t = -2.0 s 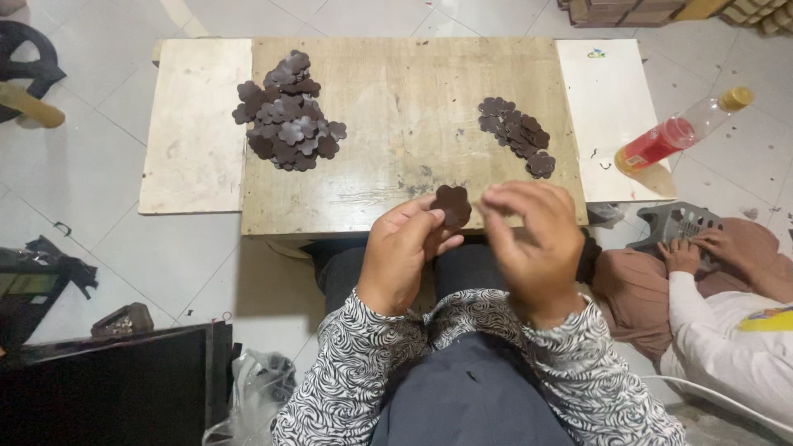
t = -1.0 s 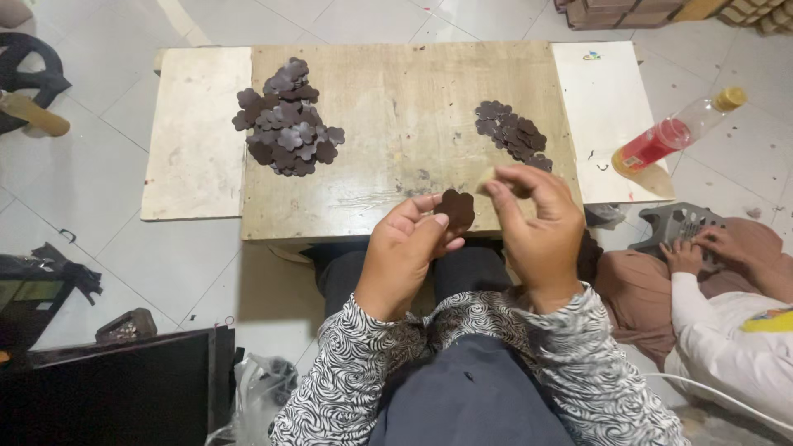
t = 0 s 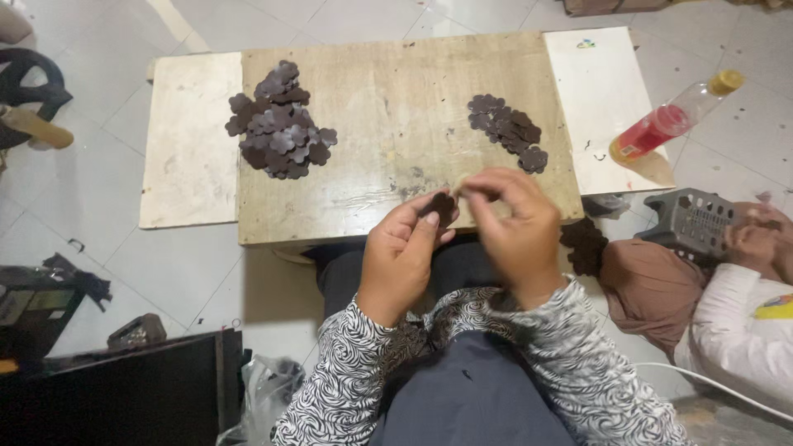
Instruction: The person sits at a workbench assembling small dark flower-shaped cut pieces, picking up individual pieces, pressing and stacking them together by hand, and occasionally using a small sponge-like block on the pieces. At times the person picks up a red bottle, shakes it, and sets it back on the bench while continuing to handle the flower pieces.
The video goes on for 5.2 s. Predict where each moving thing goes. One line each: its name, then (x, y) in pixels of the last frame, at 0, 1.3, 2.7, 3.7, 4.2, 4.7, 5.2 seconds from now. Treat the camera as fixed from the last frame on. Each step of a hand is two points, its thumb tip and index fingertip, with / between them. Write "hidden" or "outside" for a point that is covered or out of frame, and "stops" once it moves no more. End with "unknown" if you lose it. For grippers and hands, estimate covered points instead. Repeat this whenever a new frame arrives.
small pale yellow sponge block: (461, 192) (432, 219) (461, 217) (430, 204) (444, 202) (469, 223) (502, 219)
dark brown flower-shaped piece: (437, 209) (426, 199) (431, 211) (424, 216) (423, 206) (285, 142) hidden
left hand: (433, 218)/(445, 197) (410, 202)/(429, 183) (439, 218)/(439, 209) (434, 223)/(452, 202) (410, 212)/(435, 197) (295, 129)/(299, 130) (482, 157)/(478, 142)
right hand: (467, 193)/(466, 180) (442, 231)/(457, 215) (470, 218)/(473, 201) (447, 207)/(439, 193) (454, 214)/(453, 201) (476, 223)/(479, 213) (512, 218)/(514, 215)

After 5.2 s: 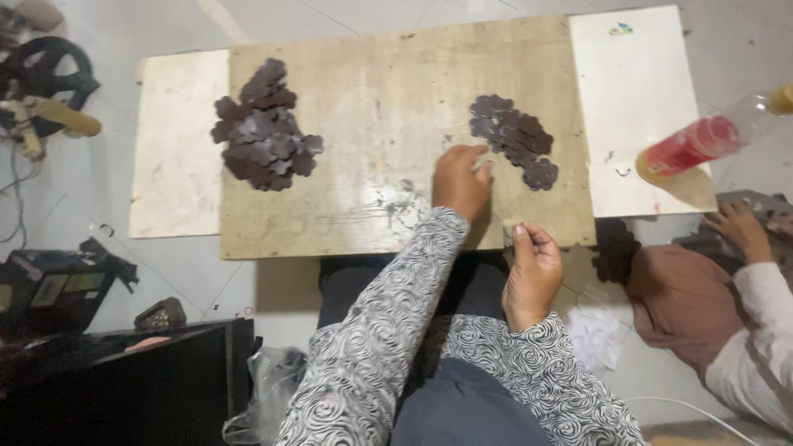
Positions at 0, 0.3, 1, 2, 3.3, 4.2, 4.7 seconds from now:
small pale yellow sponge block: (511, 229) (531, 241) (529, 169) (509, 125) (435, 229) (428, 241) (451, 233)
dark brown flower-shaped piece: (540, 173) (544, 171) (458, 190) hidden (391, 280) (404, 263) (404, 272)
small pile of dark flower pieces: (511, 131) (511, 131) (511, 131) (482, 185) (468, 192) stops
left hand: (491, 161)/(488, 144) (540, 186)/(537, 165) (456, 200)/(435, 177) (463, 182)/(456, 181) (409, 248)/(419, 211) (410, 224)/(425, 196) (409, 239)/(427, 214)
right hand: (522, 230)/(525, 225) (544, 238)/(548, 235) (535, 174)/(539, 165) (506, 133)/(499, 126) (447, 234)/(445, 216) (444, 265)/(442, 248) (453, 241)/(449, 225)

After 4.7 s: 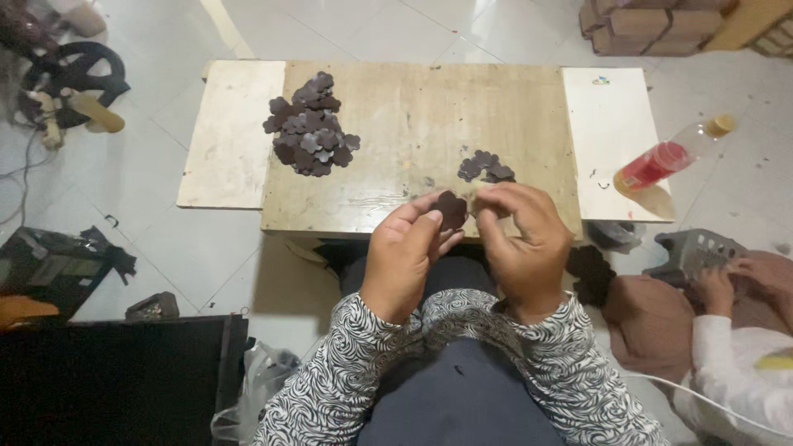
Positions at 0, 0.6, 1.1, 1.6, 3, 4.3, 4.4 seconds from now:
small pale yellow sponge block: (475, 202) (463, 222) (445, 212) (448, 213) (465, 201) (478, 196) (451, 209)
left hand: (432, 217)/(447, 199) (449, 224)/(437, 197) (447, 219)/(459, 202) (445, 224)/(457, 202) (422, 212)/(441, 196) stops
right hand: (475, 211)/(474, 194) (473, 222)/(471, 202) (463, 223)/(461, 204) (463, 214)/(458, 196) (481, 210)/(480, 196) (486, 208)/(488, 190) (462, 228)/(466, 206)

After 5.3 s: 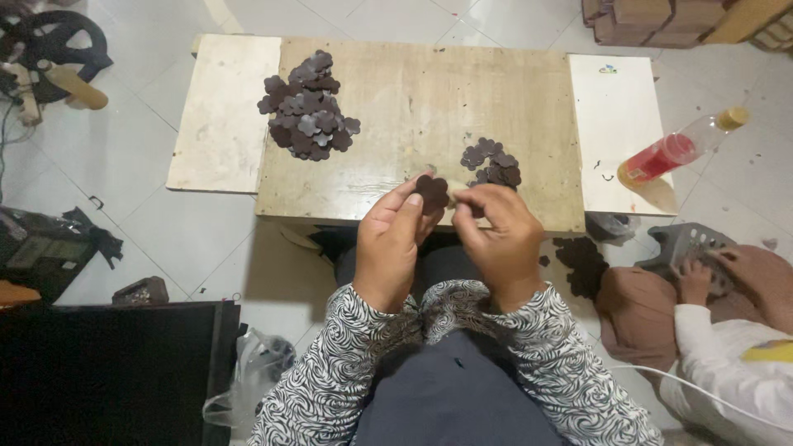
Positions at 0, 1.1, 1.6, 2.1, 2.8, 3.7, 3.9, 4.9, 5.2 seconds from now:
small pale yellow sponge block: (454, 199) (471, 193) (457, 195) (468, 186) (447, 199) (444, 212) (444, 206) (559, 197) (543, 208)
dark brown flower-shaped piece: (430, 193) (459, 209) (451, 210) (447, 211) (445, 216) (439, 212) hidden hidden hidden
left hand: (417, 199)/(432, 178) (458, 221)/(457, 185) (445, 220)/(458, 203) (438, 215)/(450, 201) (436, 217)/(454, 201) (434, 217)/(444, 194) (444, 219)/(453, 196) (470, 194)/(456, 173) (494, 197)/(474, 179)
right hand: (459, 210)/(459, 197) (483, 200)/(482, 189) (466, 200)/(464, 184) (476, 197)/(475, 179) (458, 207)/(454, 188) (456, 217)/(456, 201) (460, 219)/(459, 204) (568, 205)/(570, 196) (554, 214)/(555, 205)

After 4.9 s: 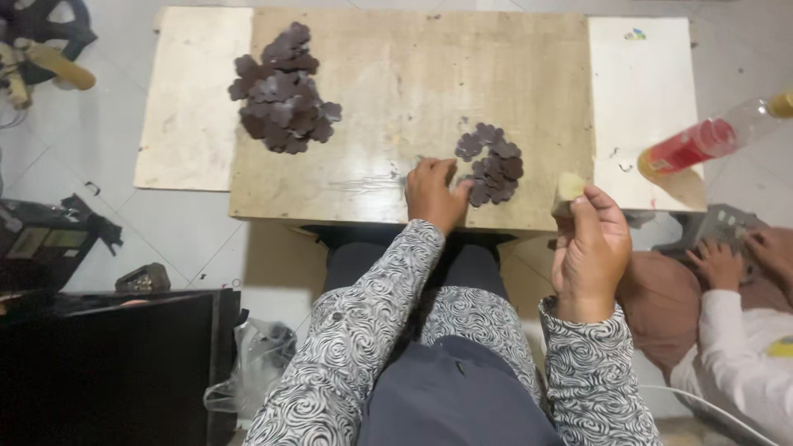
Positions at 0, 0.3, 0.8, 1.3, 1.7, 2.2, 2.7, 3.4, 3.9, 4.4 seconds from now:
small pale yellow sponge block: (569, 190) (550, 200) (531, 199) (493, 199) (433, 199) (423, 204) (419, 214) (413, 226) (399, 231) (418, 216)
dark brown flower-shaped piece: hidden (482, 171) (470, 165) (451, 185) (425, 212) (422, 222) (407, 221) (404, 205) (408, 209) (401, 221)
left hand: (471, 182)/(455, 158) (498, 185)/(476, 164) (472, 170)/(462, 173) (465, 226)/(484, 217) (417, 221)/(438, 195) (427, 230)/(450, 206) (404, 214)/(426, 216) (388, 211)/(415, 197) (390, 214)/(413, 192) (382, 226)/(399, 203)
right hand: (578, 199)/(581, 188) (562, 208)/(564, 197) (542, 209)/(544, 197) (473, 228)/(473, 210) (451, 205)/(445, 188) (438, 231)/(437, 215) (437, 242)/(432, 224) (429, 255)/(429, 240) (418, 249)/(419, 235) (427, 218)/(423, 205)

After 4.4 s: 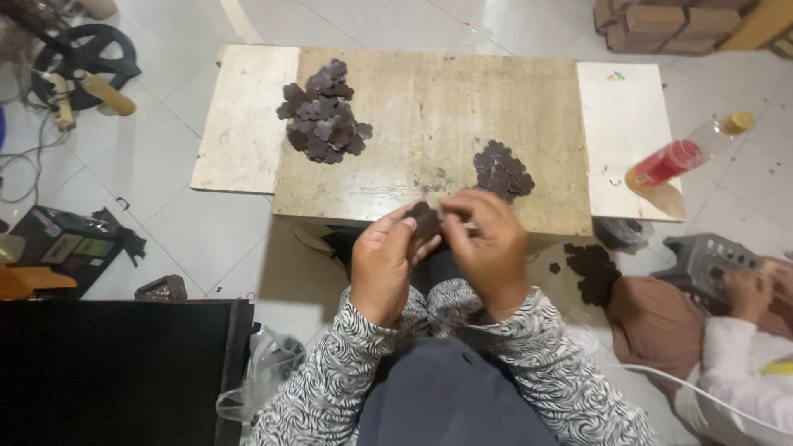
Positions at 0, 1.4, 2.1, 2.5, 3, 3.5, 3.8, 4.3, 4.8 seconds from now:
small pale yellow sponge block: (441, 209) (443, 226) (439, 212) (438, 212) (446, 200) (456, 198) (412, 220) (409, 232) (440, 222)
left hand: (406, 223)/(421, 206) (419, 224)/(436, 206) (420, 235)/(431, 219) (419, 236)/(431, 219) (417, 240)/(429, 218) (414, 236)/(428, 211) (399, 216)/(426, 206) (391, 215)/(417, 203) (401, 222)/(425, 214)
right hand: (449, 211)/(447, 199) (449, 223)/(443, 209) (445, 224)/(438, 206) (448, 218)/(440, 201) (455, 209)/(452, 195) (468, 211)/(465, 196) (421, 243)/(418, 224) (421, 246)/(417, 231) (447, 215)/(441, 202)

